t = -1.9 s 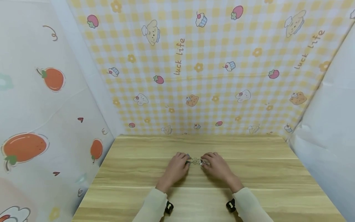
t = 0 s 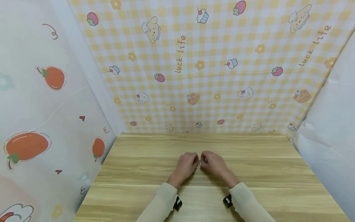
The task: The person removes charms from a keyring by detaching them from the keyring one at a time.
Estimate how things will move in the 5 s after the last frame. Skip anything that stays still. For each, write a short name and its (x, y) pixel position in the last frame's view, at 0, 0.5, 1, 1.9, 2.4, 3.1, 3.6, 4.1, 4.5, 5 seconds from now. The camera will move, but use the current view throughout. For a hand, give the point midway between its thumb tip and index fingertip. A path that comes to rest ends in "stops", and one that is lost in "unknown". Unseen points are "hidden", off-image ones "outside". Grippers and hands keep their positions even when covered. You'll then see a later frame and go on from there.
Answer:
right hand: (201, 163) (199, 163) (196, 161) (196, 159) (197, 158) (196, 158) (197, 158) stops

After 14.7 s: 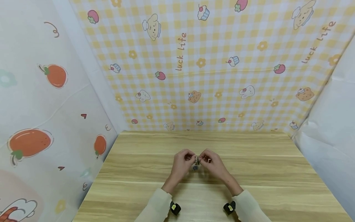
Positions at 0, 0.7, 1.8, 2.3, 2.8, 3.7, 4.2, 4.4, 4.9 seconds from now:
green charm with small ring: (198, 163) (199, 164) (199, 163) (199, 164) (202, 156) (210, 158) (228, 152) (234, 151) (236, 156)
right hand: (198, 161) (197, 161) (197, 162) (199, 162) (202, 158) (212, 155) (230, 149) (236, 147) (238, 155)

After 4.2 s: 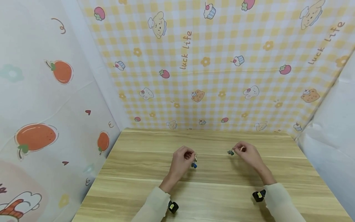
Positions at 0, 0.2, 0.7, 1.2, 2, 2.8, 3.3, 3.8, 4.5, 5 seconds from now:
keyring with silver key and blue charm: (195, 161) (196, 160) (195, 159) (195, 160) (196, 159) (201, 162) (201, 165) (202, 163) stops
green charm with small ring: (231, 152) (237, 151) (239, 156) (238, 156) hidden (239, 156) stops
left hand: (193, 155) (193, 155) (193, 155) (193, 155) (194, 155) (199, 156) (198, 156) (197, 160) stops
right hand: (233, 149) (239, 148) (241, 155) (238, 164) (232, 161) (201, 164) (198, 165) (201, 162) stops

